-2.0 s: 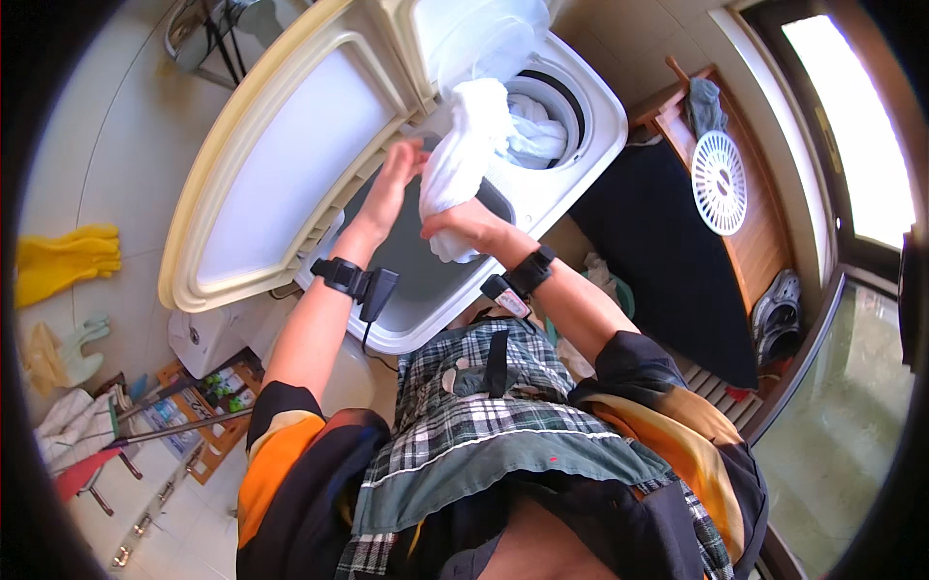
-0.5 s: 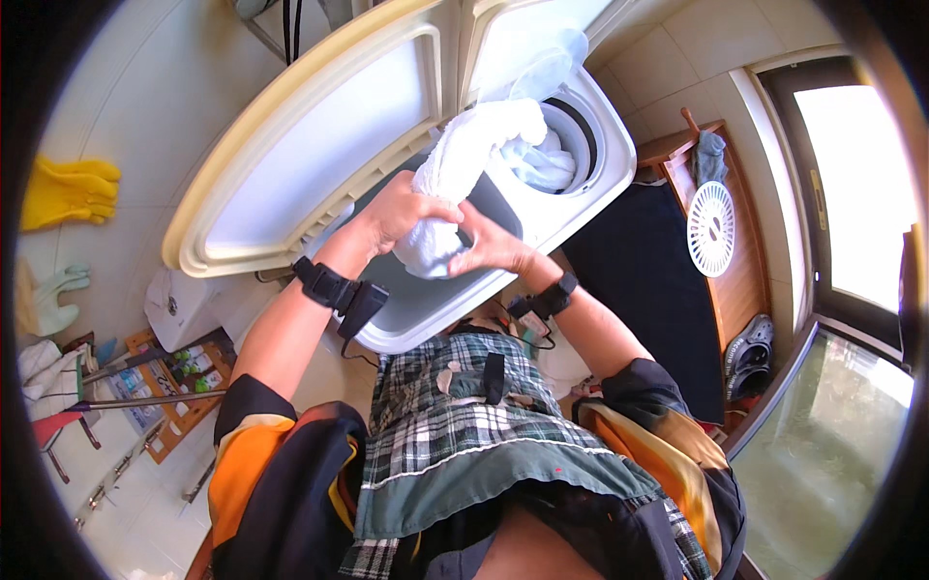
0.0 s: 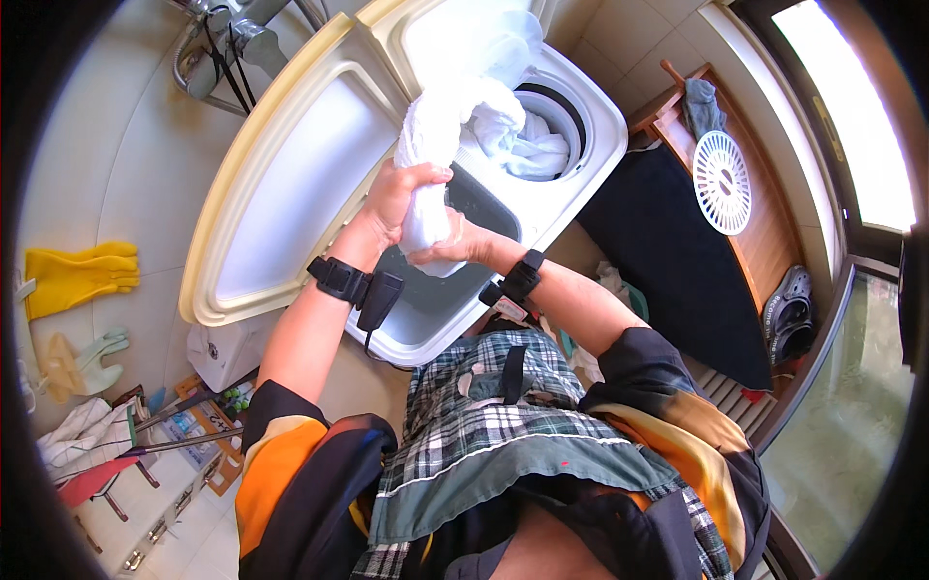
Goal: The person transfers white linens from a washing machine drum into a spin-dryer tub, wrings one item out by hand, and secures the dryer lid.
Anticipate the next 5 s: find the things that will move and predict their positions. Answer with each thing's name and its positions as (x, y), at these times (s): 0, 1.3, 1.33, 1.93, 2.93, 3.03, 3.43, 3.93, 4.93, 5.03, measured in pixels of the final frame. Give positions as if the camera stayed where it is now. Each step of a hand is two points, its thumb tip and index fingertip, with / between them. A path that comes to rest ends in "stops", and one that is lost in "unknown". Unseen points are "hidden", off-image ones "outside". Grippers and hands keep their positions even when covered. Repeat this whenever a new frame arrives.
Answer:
wet white cloth: (434, 142) (450, 189) (449, 189) (450, 170) (440, 150) (454, 148) (438, 176) (420, 174) (447, 167) (444, 164)
left hand: (441, 173)/(448, 170) (470, 243)/(463, 214) (468, 244)/(458, 216) (453, 239)/(439, 232) (454, 197)/(441, 185) (458, 196)/(439, 183) (384, 188)/(424, 197) (418, 251)/(428, 232) (442, 232)/(401, 193) (411, 226)/(378, 193)
right hand: (413, 266)/(406, 219) (444, 157)/(441, 160) (441, 159)/(439, 162) (425, 189)/(438, 183) (399, 249)/(404, 218) (401, 238)/(408, 213) (404, 223)/(405, 199) (390, 217)/(395, 196) (410, 189)/(415, 184) (410, 180)/(410, 177)

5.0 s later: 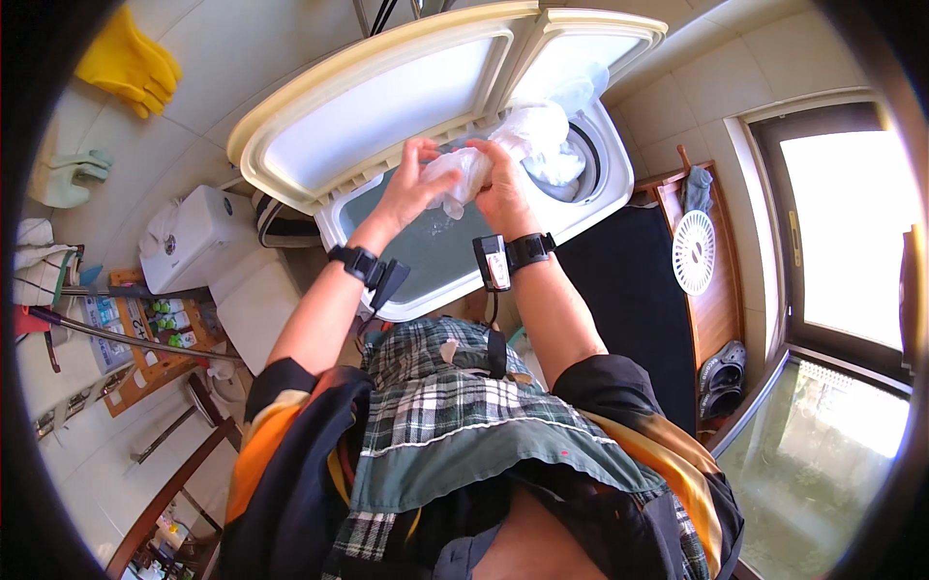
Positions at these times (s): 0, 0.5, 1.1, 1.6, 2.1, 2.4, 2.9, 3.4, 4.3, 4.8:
wet white cloth: (505, 145) (472, 174) (496, 168) (488, 155) (488, 139) (497, 136) (505, 151) (484, 149) (623, 117) (594, 149)
left hand: (459, 181)/(435, 145) (432, 167)/(427, 145) (436, 185)/(439, 153) (462, 201)/(466, 209) (463, 231)/(461, 217) (463, 216)/(451, 200) (463, 212)/(451, 172) (444, 183)/(434, 160) (441, 181)/(450, 137) (574, 108)/(572, 131)
right hand: (472, 145)/(467, 145) (489, 140)/(477, 150) (481, 155)/(468, 156) (449, 170)/(446, 167) (454, 152)/(451, 157) (459, 158)/(459, 162) (468, 169)/(481, 167) (475, 213)/(468, 200) (719, 110)/(684, 85) (580, 201)/(572, 185)

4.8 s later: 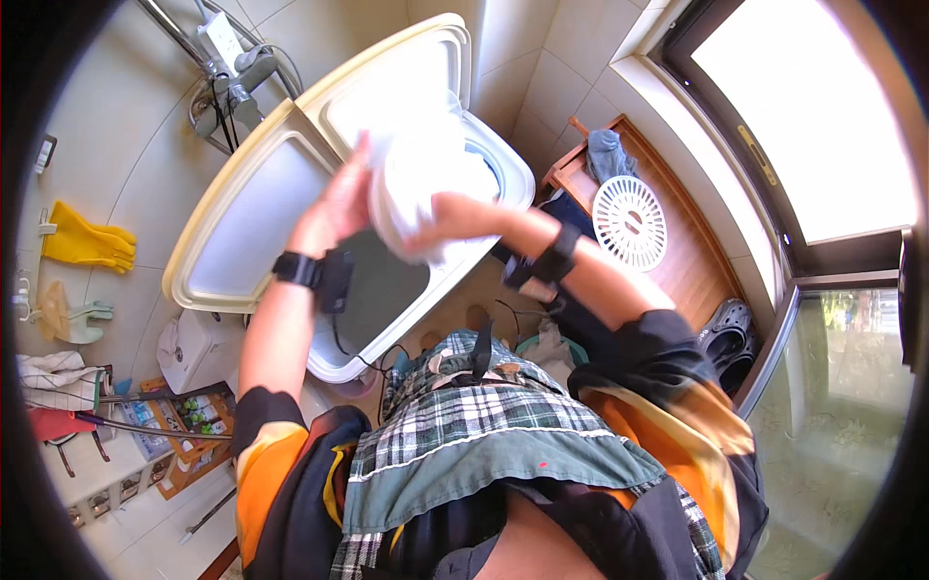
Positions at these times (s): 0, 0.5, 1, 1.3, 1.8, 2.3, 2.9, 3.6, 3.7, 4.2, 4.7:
wet white cloth: (418, 181) (432, 225) (399, 100) (399, 151) (408, 115) (445, 206) (440, 182) (434, 202) (438, 200) (434, 195) (437, 210)
left hand: (374, 159)/(404, 171) (397, 212)/(390, 198) (298, 94)/(309, 86) (239, 124)/(248, 110) (343, 46)/(344, 37) (371, 236)/(355, 214) (407, 220)/(403, 194) (424, 227)/(433, 208) (424, 229)/(433, 211) (417, 236)/(421, 223) (430, 251)/(440, 202)
right hand: (401, 244)/(419, 222) (458, 182)/(453, 176) (491, 64)/(493, 38) (557, 40)/(549, 31) (412, 16)/(422, 14) (490, 206)/(507, 187) (476, 193)/(472, 162) (444, 212)/(440, 196) (447, 215)/(443, 199) (464, 217)/(453, 195) (447, 220)/(444, 191)

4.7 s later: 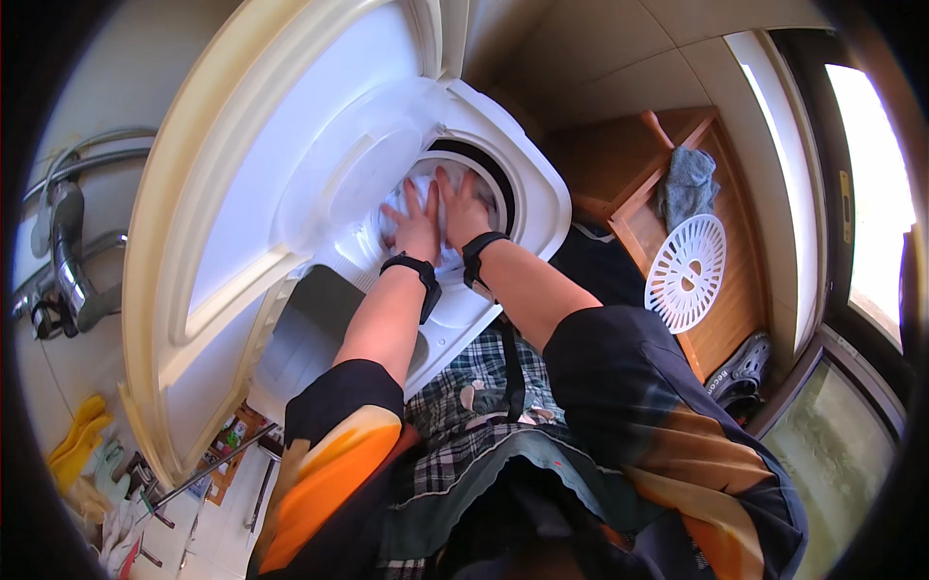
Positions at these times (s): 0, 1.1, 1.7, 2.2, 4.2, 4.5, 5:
white slotted plastic disc: (685, 273) (685, 273) (685, 273) (636, 310) (435, 219) (440, 211) (448, 215)
left hand: (430, 254)/(436, 185) (428, 213)/(433, 169) (517, 249)/(514, 242) (579, 299)/(577, 301) (419, 245)/(420, 200) (435, 255)/(435, 175) (439, 246)/(442, 181)
right hand: (449, 213)/(439, 171) (442, 193)/(443, 164) (546, 217)/(548, 191) (685, 318)/(691, 311) (453, 221)/(450, 203) (455, 241)/(451, 172) (452, 219)/(456, 182)

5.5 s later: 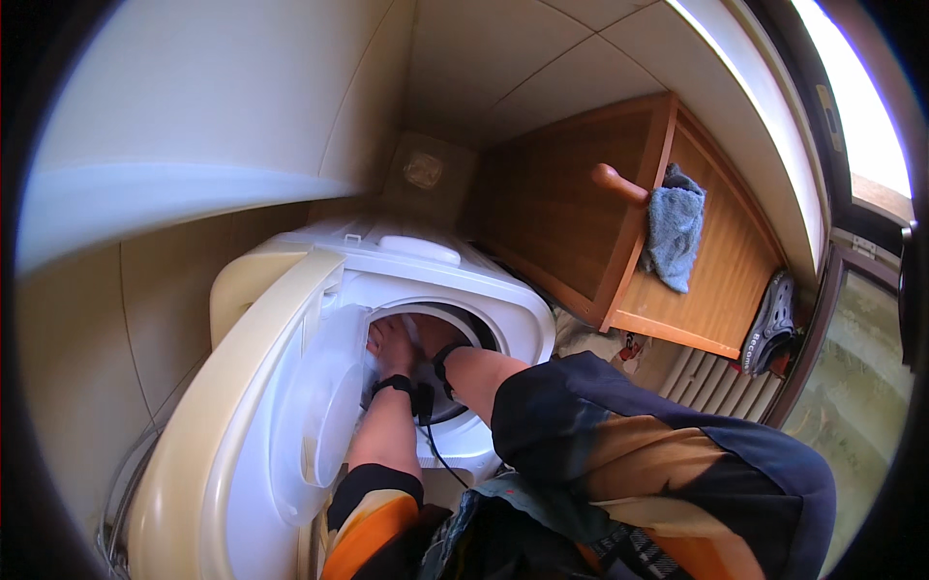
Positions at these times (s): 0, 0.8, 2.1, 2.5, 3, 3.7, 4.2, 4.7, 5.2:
white slotted plastic disc: (412, 339) (412, 359) (410, 340) (397, 301) (436, 484) hidden hidden hidden hidden
translucent inner spin-tub lid: (322, 409) (322, 409) (322, 409) (322, 409) (322, 409) (421, 400) (473, 476) hidden hidden
white outer spin-dryer lid with blue flower: (239, 428) (239, 428) (239, 428) (239, 428) (239, 428) (239, 428) (239, 428) (434, 401) (476, 446)
blue-ringed timer knob: hidden hidden hidden hidden hidden hidden hidden (287, 483) (267, 454)
left hand: (411, 346)/(387, 309) (412, 341)/(395, 320) (404, 326)/(385, 297) (400, 318)/(385, 268) (350, 505)/(321, 520) (492, 401)/(486, 389) (421, 473)/(398, 500) (521, 443)/(527, 424) (295, 395)/(287, 406)

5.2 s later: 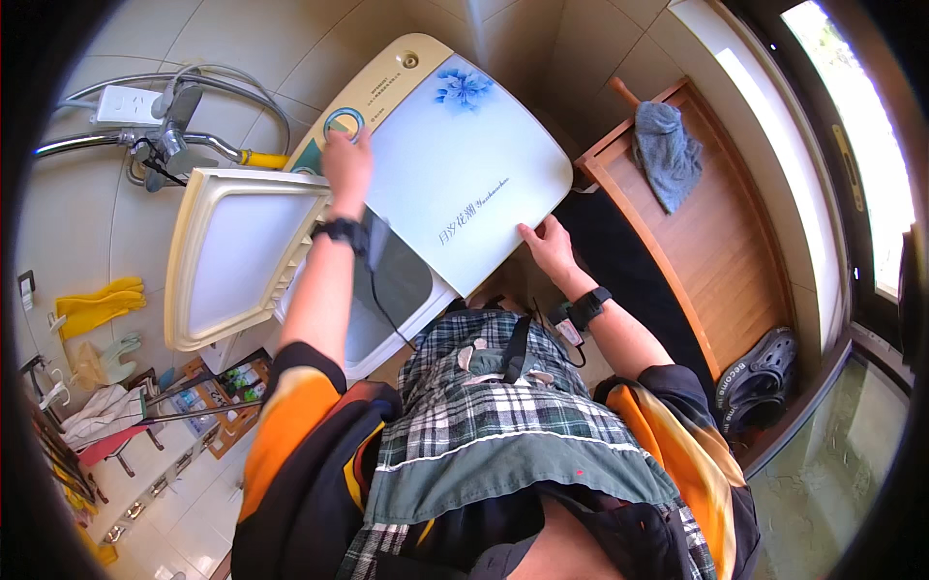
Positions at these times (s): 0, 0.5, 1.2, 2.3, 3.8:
blue-ringed timer knob: (343, 125) (351, 131) (289, 107) hidden hidden
left hand: (379, 132)/(363, 143) (346, 131)/(352, 123) (301, 97)/(305, 94) (412, 187)/(442, 165) unknown
right hand: (522, 227)/(534, 225) (522, 229)/(533, 220) (554, 244)/(555, 248) (573, 357)/(592, 357) (620, 419)/(630, 416)

